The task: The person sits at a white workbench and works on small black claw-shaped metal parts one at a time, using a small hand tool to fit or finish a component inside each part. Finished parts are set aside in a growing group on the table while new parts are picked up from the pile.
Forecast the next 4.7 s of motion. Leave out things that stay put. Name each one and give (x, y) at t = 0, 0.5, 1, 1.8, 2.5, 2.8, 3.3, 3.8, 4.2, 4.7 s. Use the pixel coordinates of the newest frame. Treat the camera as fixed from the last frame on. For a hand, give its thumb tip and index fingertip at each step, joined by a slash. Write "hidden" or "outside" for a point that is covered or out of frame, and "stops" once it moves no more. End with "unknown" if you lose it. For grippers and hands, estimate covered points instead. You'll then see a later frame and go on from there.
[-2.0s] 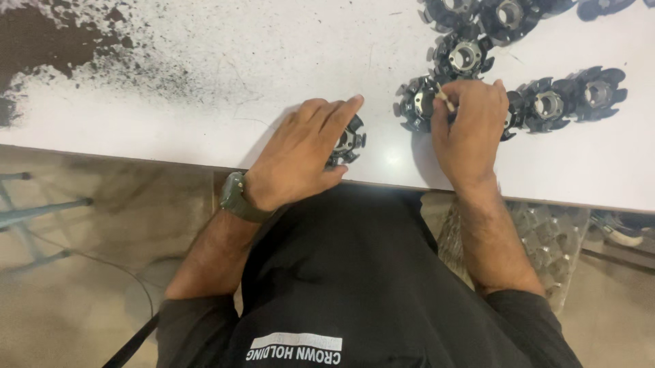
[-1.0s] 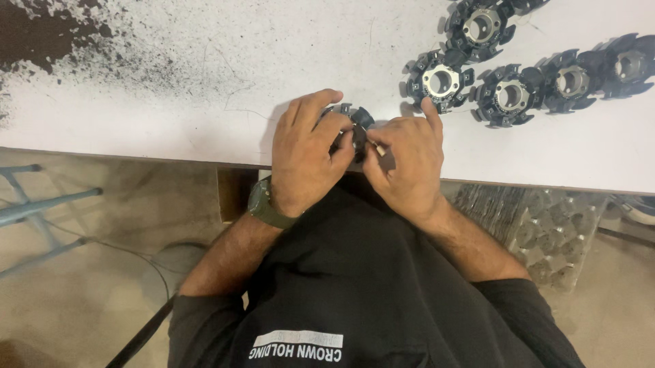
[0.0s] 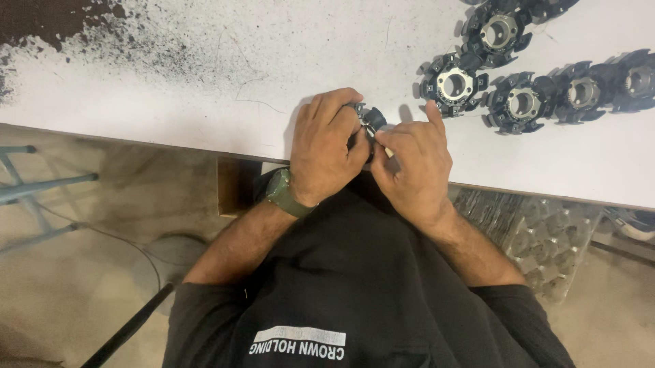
small blade with taped handle: (383, 146) (408, 139) (395, 135) (394, 138) (391, 139) (391, 138) (380, 147) (377, 148) (411, 145) (449, 141)
left hand: (358, 131)/(353, 127) (337, 123)/(327, 114) (350, 123)/(344, 109) (350, 125)/(352, 111) (345, 110)/(343, 104) (342, 135)/(342, 127) (345, 125)/(344, 115) (339, 134)/(335, 127) (341, 135)/(339, 127) (384, 165)/(379, 91)
right hand: (378, 142)/(380, 136) (397, 141)/(405, 133) (382, 129)/(387, 121) (381, 134)/(389, 124) (377, 136)/(383, 127) (376, 136)/(381, 127) (370, 146)/(376, 138) (370, 144)/(372, 136) (370, 142)/(367, 133) (454, 150)/(472, 140)

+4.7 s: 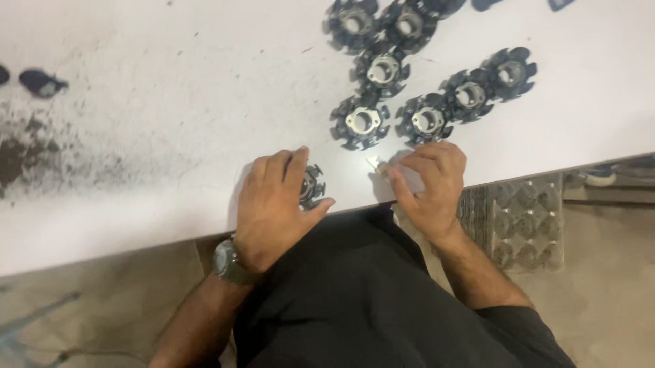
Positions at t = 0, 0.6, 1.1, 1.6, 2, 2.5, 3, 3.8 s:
black claw-shaped stator ring: (305, 186) (359, 125) (386, 72) (337, 128) (517, 72) hidden hidden hidden
black claw-shaped stator ring: (510, 74) (484, 103) (484, 95) (466, 114) (578, 60) hidden hidden hidden
black claw-shaped stator ring: (353, 25) (353, 25) (353, 25) (353, 25) (353, 25) outside (413, 5) (509, 91)
black claw-shaped stator ring: (442, 3) (442, 3) (442, 3) (442, 3) (442, 3) (442, 3) outside hidden
left hand: (335, 202)/(306, 142) (375, 148)/(365, 79) (395, 99)/(400, 26) (344, 159)/(346, 88) (492, 122)/(516, 37) (366, 46)/outside (397, 50)/outside (403, 141)/(429, 59)
right hand: (394, 168)/(405, 156) (433, 136)/(462, 121) (445, 113)/(474, 104) (428, 140)/(456, 129) (525, 96)/(577, 68) (471, 80)/(489, 61) (434, 14)/outside (460, 125)/(512, 63)

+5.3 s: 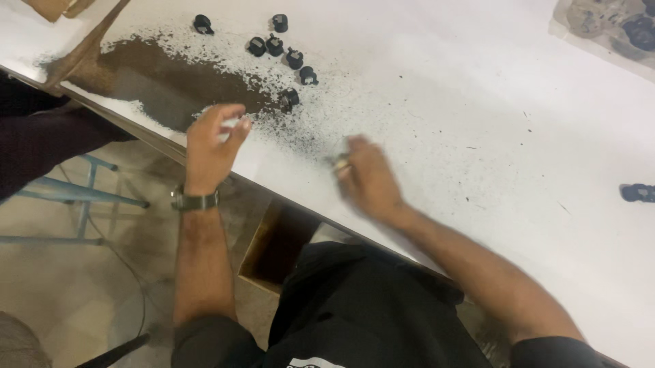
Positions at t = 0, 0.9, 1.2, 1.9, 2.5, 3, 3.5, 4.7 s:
small blade with taped handle: (341, 166) (485, 226) (491, 247) (483, 242) (465, 232) (460, 241) (447, 260) (442, 264)
small black coil bobbin: (289, 99) (289, 99) (289, 99) (400, 227) (441, 239) stops
small black coil bobbin: hidden hidden (445, 143) (484, 171) stops
small black coil bobbin: hidden (379, 66) (461, 120) (491, 149) stops
left hand: (250, 117)/(244, 100) (417, 73)/(406, 68) (476, 125)/(472, 105) (387, 231)/(403, 218) (419, 247)/(435, 238) (416, 253)/(421, 243) (417, 253)/(422, 244) (416, 252)/(415, 246)
right hand: (345, 170)/(349, 150) (486, 241)/(488, 237) (483, 259)/(491, 258) (465, 259)/(473, 250) (428, 260)/(445, 244) (422, 260)/(441, 255) (428, 271)/(442, 266) (424, 273)/(435, 273)

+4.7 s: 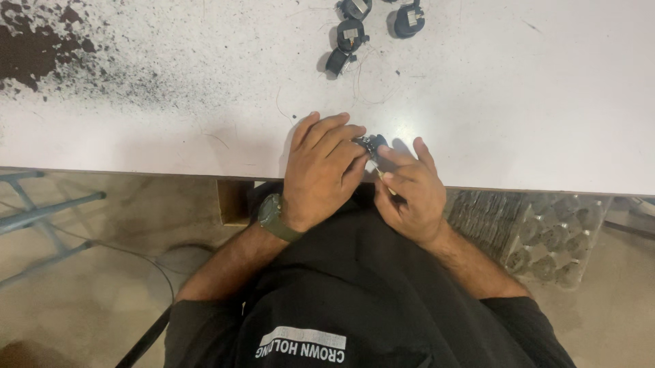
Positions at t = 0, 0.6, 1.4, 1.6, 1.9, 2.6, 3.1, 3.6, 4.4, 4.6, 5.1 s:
small blade with taped handle: (383, 177) (381, 163) (391, 130) (393, 130) (390, 131) (389, 177) (408, 154) (427, 129) (397, 125) (399, 132) (388, 172)
small black coil bobbin: (375, 145) (374, 146) (379, 149) (378, 149) (376, 153) (379, 156) (382, 153) (550, 21) stops
small black coil bobbin: (337, 61) (337, 61) (337, 61) (337, 61) (337, 61) (337, 61) (337, 61) (352, 98) (374, 145) stops
left hand: (362, 158)/(359, 153) (359, 159)/(363, 149) (359, 154)/(359, 145) (353, 160)/(354, 151) (362, 155)/(360, 144) (367, 163)/(358, 160) (370, 161)/(361, 157) (348, 111)/(348, 87) (362, 173)/(381, 147) (364, 160)/(368, 147) (363, 165)/(361, 153)
right hand: (380, 175)/(388, 175) (382, 166)/(384, 166) (373, 166)/(382, 143) (373, 164)/(385, 143) (373, 168)/(380, 146) (383, 174)/(392, 169) (388, 168)/(393, 164) (421, 151)/(416, 137) (375, 162)/(389, 137) (375, 165)/(390, 143) (381, 176)/(390, 166)

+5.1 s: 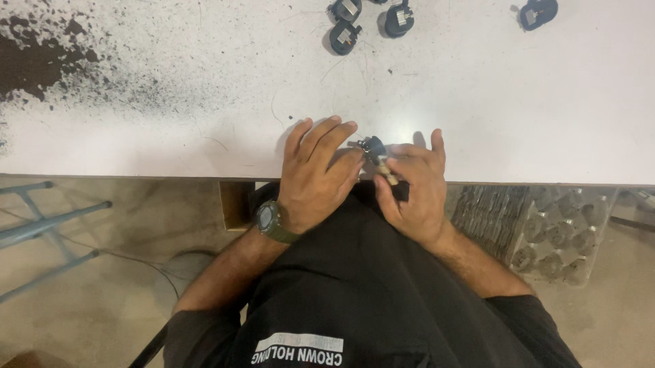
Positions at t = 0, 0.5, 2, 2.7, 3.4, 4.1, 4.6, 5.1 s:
small blade with taped handle: (386, 171) (384, 174) (397, 122) (388, 128) (388, 131) (393, 181) (454, 123) (435, 115)
small black coil bobbin: (372, 147) (373, 149) (371, 143) (369, 146) (370, 152) (379, 158) (482, 38) (482, 38)
left hand: (362, 164)/(359, 153) (363, 165)/(361, 162) (354, 158)/(347, 142) (359, 161)/(354, 158) (356, 156)/(354, 148) (368, 170)/(361, 163) (354, 107)/(338, 91) (331, 61)/(353, 7)
right hand: (380, 175)/(388, 165) (378, 172)/(383, 167) (380, 161)/(386, 136) (368, 163)/(377, 139) (370, 167)/(377, 145) (384, 176)/(392, 170) (441, 132)/(454, 122) (440, 138)/(426, 131)

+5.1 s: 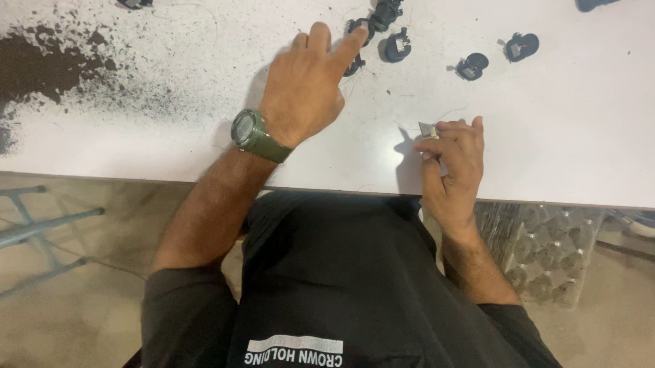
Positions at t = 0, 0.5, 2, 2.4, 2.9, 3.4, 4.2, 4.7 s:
small blade with taped handle: (429, 134) (404, 132) (380, 178) (382, 185) (380, 186) (384, 184) (388, 142) (388, 143)
small black coil bobbin: (352, 64) (376, 151) (375, 158) (376, 160) (372, 160) (365, 152) (372, 161) (373, 163)
left hand: (333, 81)/(356, 33) (378, 163)/(367, 137) (360, 174)/(361, 167) (366, 173)/(365, 167) (360, 171)/(363, 164) (351, 170)/(347, 146) (344, 164)/(344, 158) (354, 166)/(353, 161)
right hand: (433, 155)/(421, 149) (381, 174)/(392, 143) (381, 181)/(385, 174) (380, 184)/(383, 178) (382, 184)/(380, 184) (385, 189)/(381, 185) (366, 174)/(379, 153) (366, 176)/(378, 155)

